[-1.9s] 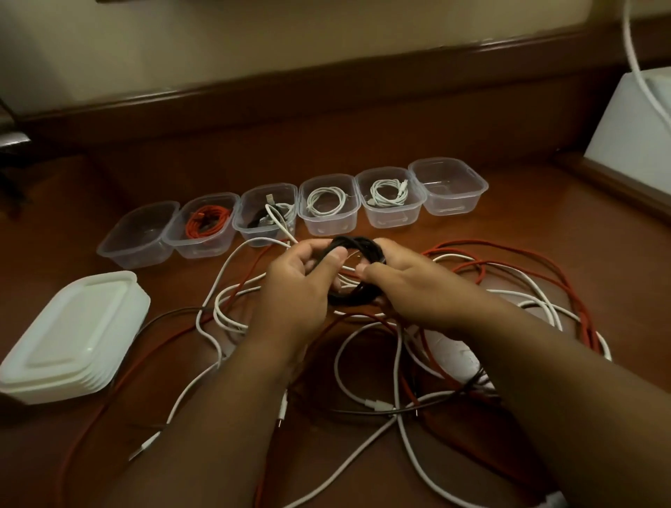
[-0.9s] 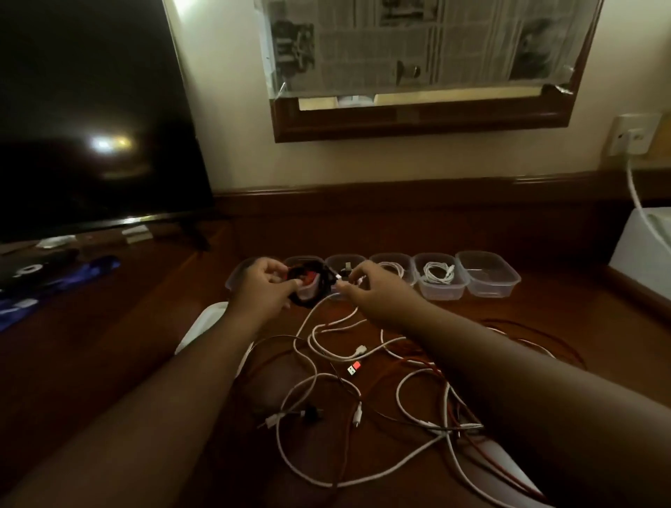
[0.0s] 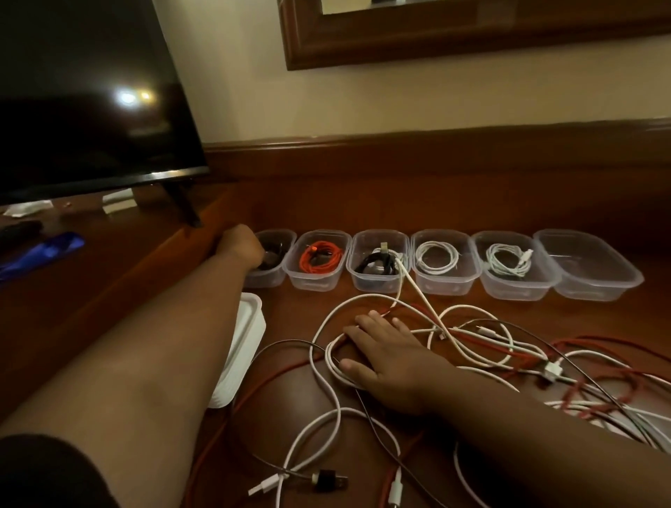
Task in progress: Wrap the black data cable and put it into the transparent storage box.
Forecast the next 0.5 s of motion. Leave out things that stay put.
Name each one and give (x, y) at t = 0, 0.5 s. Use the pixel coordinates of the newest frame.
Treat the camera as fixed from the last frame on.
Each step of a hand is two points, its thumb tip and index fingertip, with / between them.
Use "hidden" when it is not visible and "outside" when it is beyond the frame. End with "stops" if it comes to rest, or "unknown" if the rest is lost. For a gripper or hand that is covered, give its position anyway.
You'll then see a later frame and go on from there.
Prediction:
off-white data cable: (335, 361) (345, 344)
right hand: (341, 361)/(342, 324) (344, 371)/(345, 355)

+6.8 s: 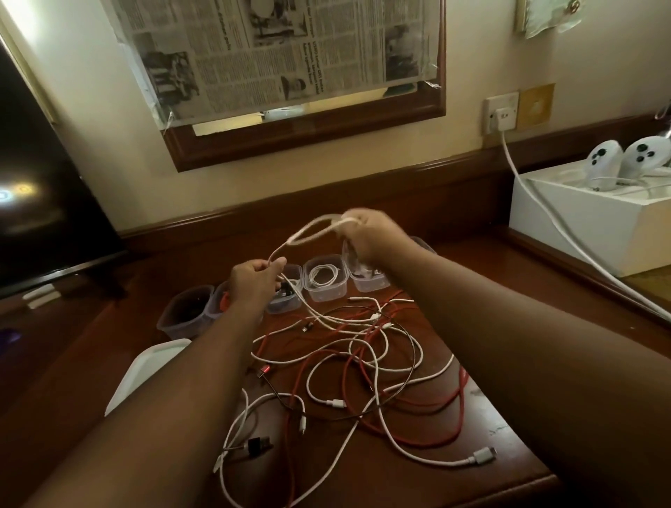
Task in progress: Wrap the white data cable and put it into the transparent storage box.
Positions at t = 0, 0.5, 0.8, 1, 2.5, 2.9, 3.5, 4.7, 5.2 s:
off-white data cable: (318, 227) (325, 272) (330, 304) (330, 413) (353, 326) (342, 389) (363, 337) (390, 314) (370, 342)

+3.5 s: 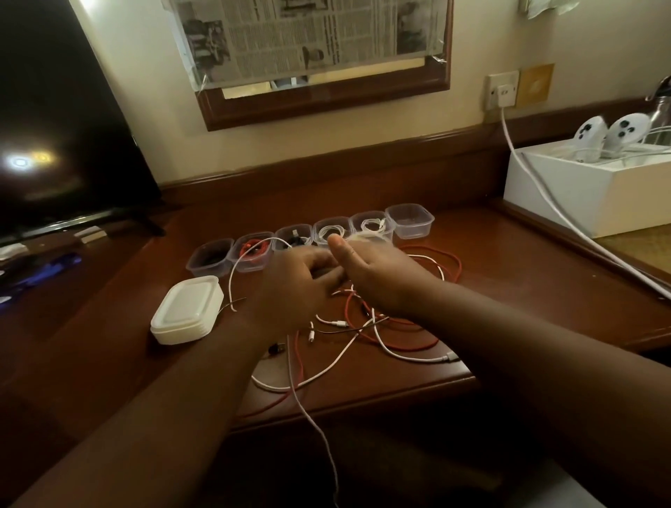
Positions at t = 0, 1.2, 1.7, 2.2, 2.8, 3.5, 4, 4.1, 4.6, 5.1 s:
off-white data cable: (365, 241) (385, 216) (369, 233) (362, 263) (374, 240) (338, 272) (348, 277) (351, 264) (351, 253) (348, 259)
left hand: (345, 269)/(346, 269) (364, 284)/(379, 296) (345, 261)/(355, 271) (338, 253)/(343, 265) (356, 286)/(367, 287) (359, 255)/(346, 283) (318, 237)/(353, 267) (326, 245)/(354, 264) (328, 255)/(354, 240) (329, 243)/(343, 227)
right hand: (328, 233)/(337, 276) (390, 164)/(367, 217) (408, 172)/(371, 225) (364, 198)/(357, 276) (332, 238)/(353, 281) (334, 227)/(352, 306) (340, 223)/(346, 272) (368, 205)/(352, 244) (362, 208)/(384, 245) (335, 218)/(335, 256)

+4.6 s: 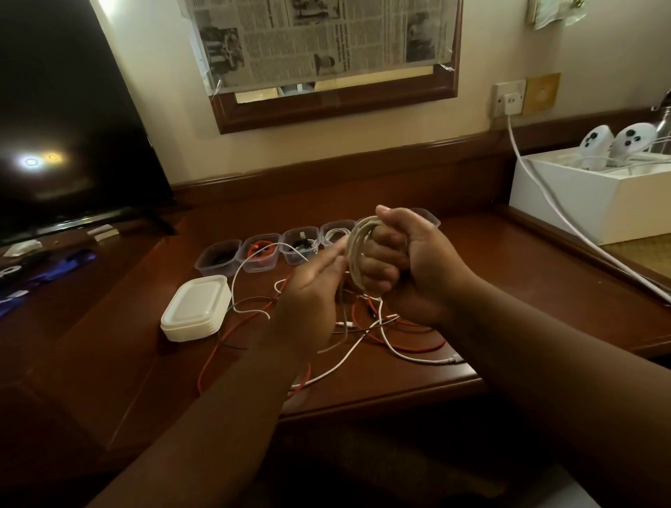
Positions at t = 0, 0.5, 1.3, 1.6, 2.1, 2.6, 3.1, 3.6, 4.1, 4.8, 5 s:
off-white data cable: (363, 252) (360, 258) (345, 232) (347, 248) (350, 258) (357, 245) (352, 263) (353, 254) (363, 241) (358, 246) (353, 249)
left hand: (340, 253)/(366, 240) (342, 242)/(356, 227) (342, 223)/(355, 226) (345, 239)/(354, 245) (337, 243)/(345, 242) (349, 245)/(350, 241) (354, 258)/(357, 251) (342, 260)/(341, 262) (325, 240)/(331, 248) (358, 256)/(357, 247) (357, 251)/(353, 252)
right hand: (374, 209)/(396, 244) (348, 218)/(347, 255) (347, 211)/(344, 232) (351, 234)/(350, 245) (355, 241)/(355, 259) (368, 229)/(362, 249) (355, 250)/(359, 259) (359, 240)/(364, 251) (373, 229)/(373, 241) (372, 240)/(357, 252) (366, 244)/(352, 254)

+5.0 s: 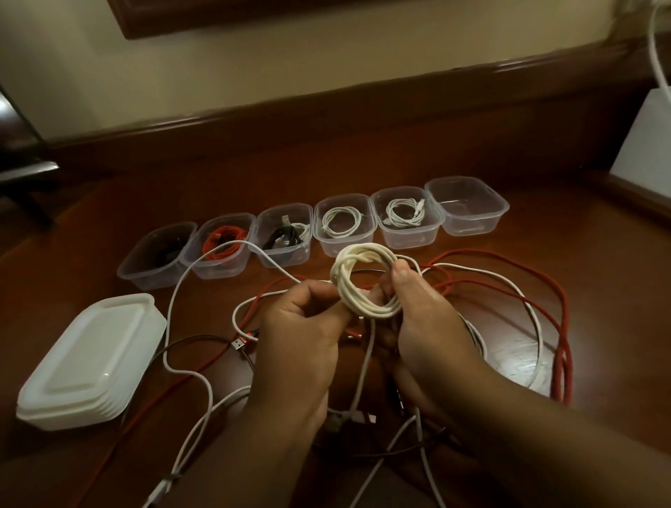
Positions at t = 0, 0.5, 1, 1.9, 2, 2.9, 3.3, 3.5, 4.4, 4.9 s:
off-white data cable: (367, 280) (376, 272) (343, 290) (379, 265) (379, 265) (359, 257) (357, 254) (348, 262) (343, 276) (365, 261)
left hand: (377, 296)/(367, 289) (388, 295)/(383, 271) (359, 309)/(356, 280) (350, 293)/(360, 283) (351, 291)/(365, 289) (327, 266)/(332, 270) (341, 275)/(345, 271) (334, 276)/(337, 267) (331, 289)/(332, 256) (338, 291)/(333, 256)
right hand: (392, 263)/(364, 285) (406, 249)/(376, 260) (365, 267)/(354, 296) (400, 246)/(385, 262) (401, 246)/(385, 259) (370, 271)/(356, 269) (364, 272)/(351, 271) (362, 270)/(351, 275) (360, 282)/(352, 275) (382, 259)/(378, 256)

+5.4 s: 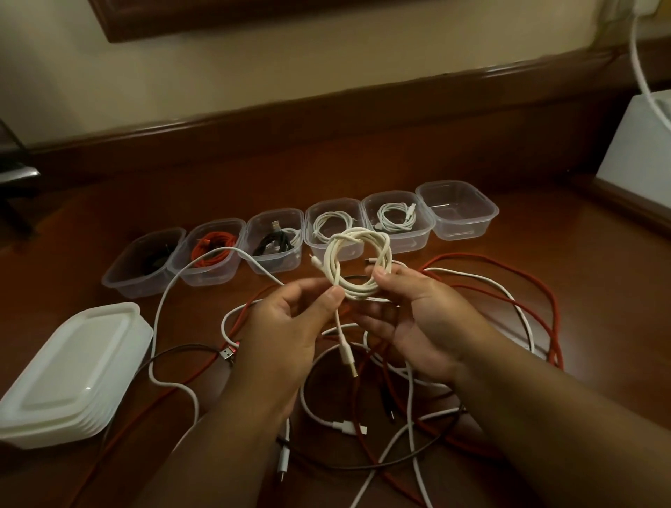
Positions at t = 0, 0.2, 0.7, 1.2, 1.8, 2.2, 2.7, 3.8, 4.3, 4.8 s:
off-white data cable: (356, 263) (360, 261) (345, 275) (335, 292) (348, 284) (356, 295) (342, 303) (338, 209) (329, 227) (329, 238)
left hand: (339, 292)/(341, 281) (335, 286)/(334, 266) (346, 306)/(340, 290) (351, 327)/(335, 280) (360, 312)/(321, 250) (328, 282)/(359, 298) (289, 279)/(319, 289) (327, 221)/(313, 209) (322, 249)/(323, 232) (331, 285)/(326, 279)
right hand: (367, 273)/(358, 270) (368, 271)/(353, 275) (354, 282)/(337, 301) (348, 292)/(333, 318) (349, 294)/(342, 313) (361, 303)/(354, 323) (346, 313)/(345, 327) (345, 203)/(359, 188) (350, 227)/(352, 212) (339, 228)/(343, 237)

